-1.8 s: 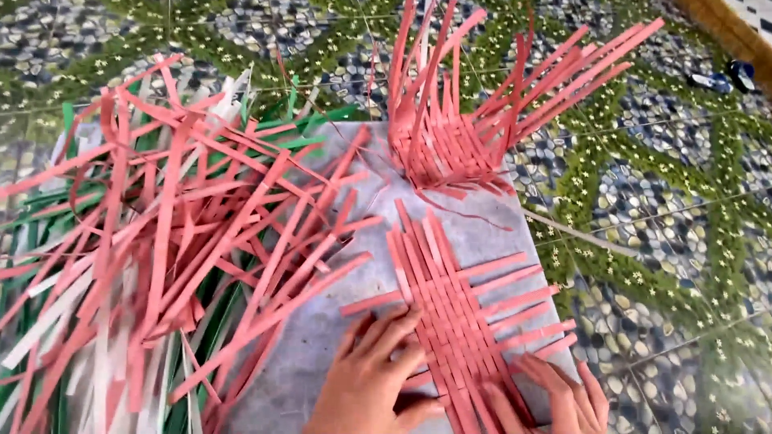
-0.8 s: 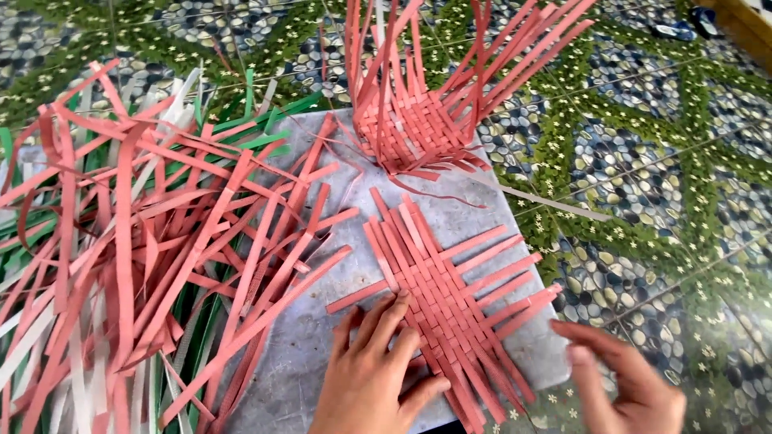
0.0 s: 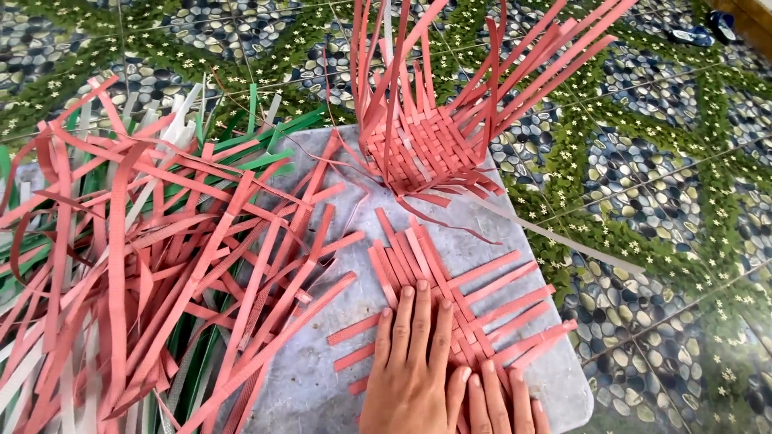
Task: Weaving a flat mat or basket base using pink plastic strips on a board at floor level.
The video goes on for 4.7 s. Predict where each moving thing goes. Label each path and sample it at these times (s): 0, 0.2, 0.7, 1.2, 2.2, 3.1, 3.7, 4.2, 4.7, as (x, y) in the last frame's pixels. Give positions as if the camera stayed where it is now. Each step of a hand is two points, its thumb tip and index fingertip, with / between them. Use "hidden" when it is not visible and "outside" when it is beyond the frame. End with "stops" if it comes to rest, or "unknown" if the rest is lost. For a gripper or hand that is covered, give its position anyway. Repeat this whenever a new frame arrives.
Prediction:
flat woven pink strip mat: (456, 332) (461, 333) (447, 332) (458, 332) hidden (434, 292) (447, 323) (453, 319) (449, 316)
left hand: (469, 363)/(447, 299) (474, 365)/(449, 301) (428, 364)/(399, 312) (397, 369)/(390, 344) unknown
right hand: (464, 391)/(476, 376) (465, 398)/(478, 375) (471, 403)/(477, 377) (479, 391)/(491, 346) unknown

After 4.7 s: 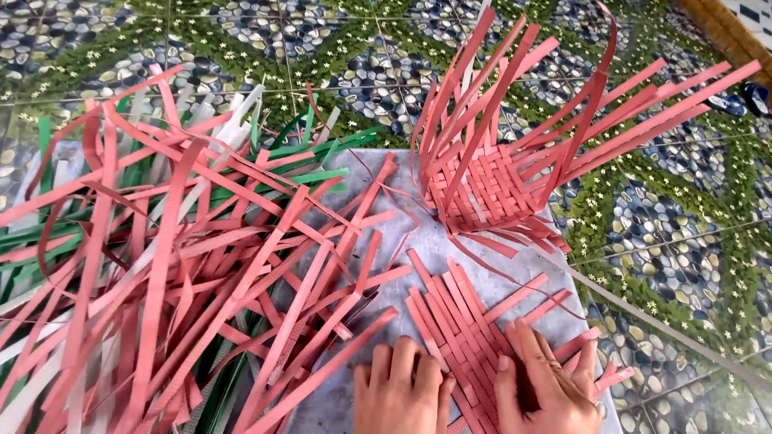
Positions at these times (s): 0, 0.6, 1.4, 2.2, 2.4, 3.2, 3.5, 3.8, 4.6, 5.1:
flat woven pink strip mat: (479, 359) (476, 360) (490, 370) (488, 362) (487, 366) (493, 367) (490, 372) (500, 385) (500, 380) (516, 407)
right hand: (510, 357)/(516, 323) (503, 359)/(519, 317) (572, 355)/(556, 329) (498, 386)/(534, 348) (500, 395)/(550, 351) (505, 397)/(550, 349) (505, 399)/(546, 349) (529, 403)/(607, 370) (527, 410)/(564, 367) (614, 418)/(621, 396)

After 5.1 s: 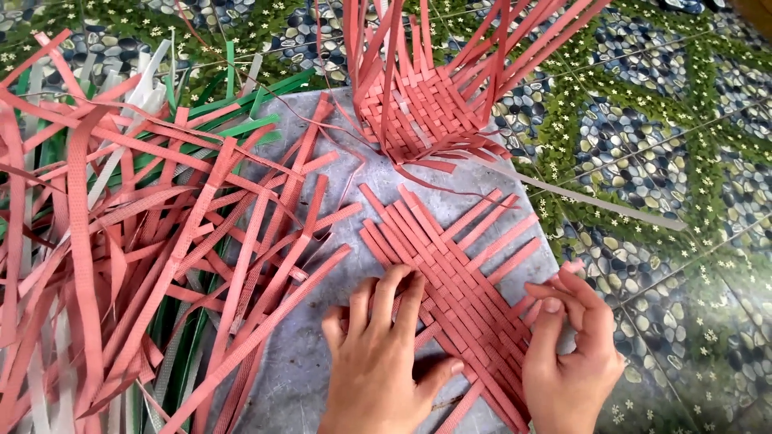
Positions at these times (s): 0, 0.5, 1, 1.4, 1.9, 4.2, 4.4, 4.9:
flat woven pink strip mat: (470, 309) (466, 303) (462, 298) (466, 302) (474, 311) (444, 295) (447, 293) (439, 287)
left hand: (461, 367)/(420, 283) (457, 363)/(419, 280) (456, 359)/(420, 280) (449, 349)/(422, 283) (480, 387)/(419, 281) (398, 349)/(397, 325) (425, 356)/(407, 330) (410, 317)/(414, 312)
right hand: (557, 299)/(563, 278) (532, 321)/(543, 293) (521, 318)/(532, 281) (517, 323)/(531, 280) (551, 319)/(566, 288) (524, 362)/(472, 326) (488, 333)/(448, 308) (461, 331)/(447, 270)

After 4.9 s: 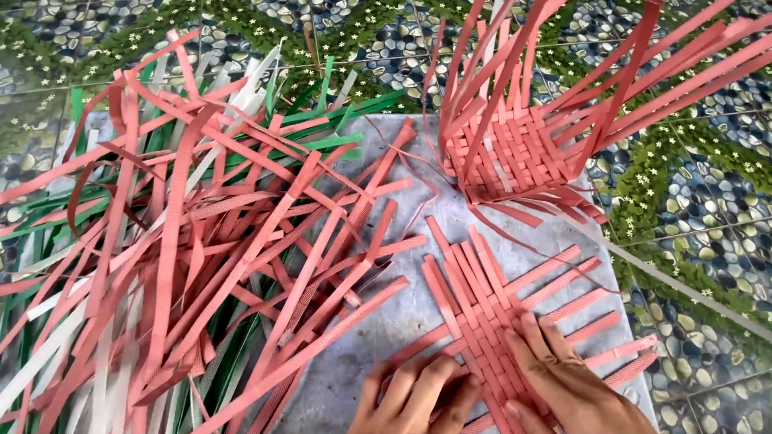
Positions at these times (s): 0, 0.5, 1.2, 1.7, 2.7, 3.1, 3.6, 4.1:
left hand: (469, 385)/(474, 381) (443, 318)/(459, 262) (468, 290)/(488, 242) (515, 343)/(515, 340) (501, 355)/(487, 351) (502, 353)/(485, 354) (509, 361)/(490, 346) (472, 293)/(461, 245)
right hand: (513, 403)/(509, 331) (499, 409)/(510, 326) (496, 417)/(509, 326) (494, 416)/(511, 326) (497, 418)/(514, 320) (497, 416)/(512, 321) stops

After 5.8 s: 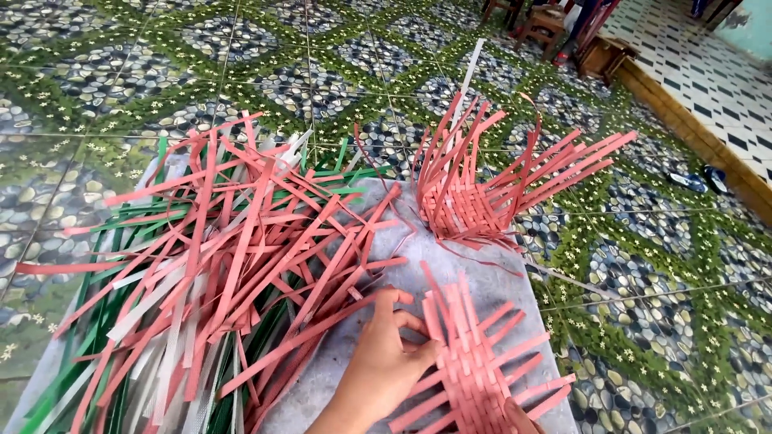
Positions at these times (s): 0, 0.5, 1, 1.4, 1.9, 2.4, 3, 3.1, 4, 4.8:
flat woven pink strip mat: (473, 380) (584, 425) (491, 392) (453, 392) (456, 390) (456, 389) (450, 380) stops
left hand: (442, 346)/(418, 309) (556, 423)/(543, 399) outside outside outside outside outside outside outside (426, 409)/(427, 387)

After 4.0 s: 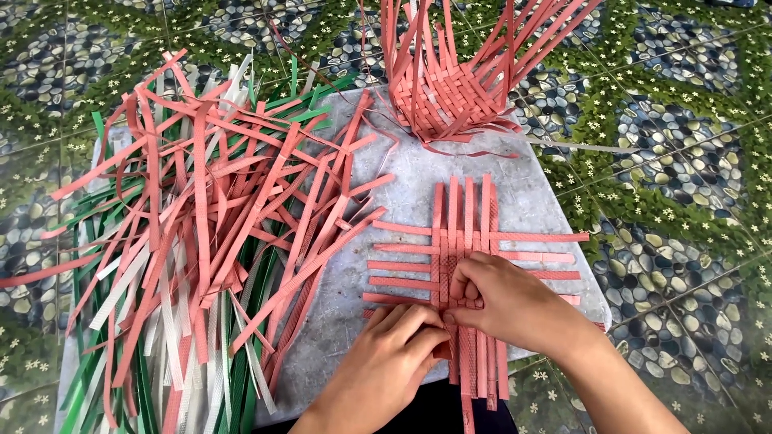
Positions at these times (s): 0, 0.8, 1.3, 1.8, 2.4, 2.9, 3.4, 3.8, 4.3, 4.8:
left hand: (440, 355)/(446, 340) (445, 316)/(443, 295) (440, 308)/(437, 284) (441, 304)/(432, 279) (437, 299)/(429, 281) (439, 301)/(423, 288) (428, 309)/(425, 284) (440, 334)/(430, 294) (442, 337)/(442, 326) (441, 337)/(442, 332)
right hand: (450, 317)/(464, 306) (444, 324)/(464, 303) (440, 322)/(459, 307) (440, 321)/(457, 298) (443, 321)/(457, 291) (434, 330)/(459, 283) (439, 335)/(462, 291) (451, 357)/(466, 297) (484, 371)/(475, 322) (459, 334)/(461, 318)

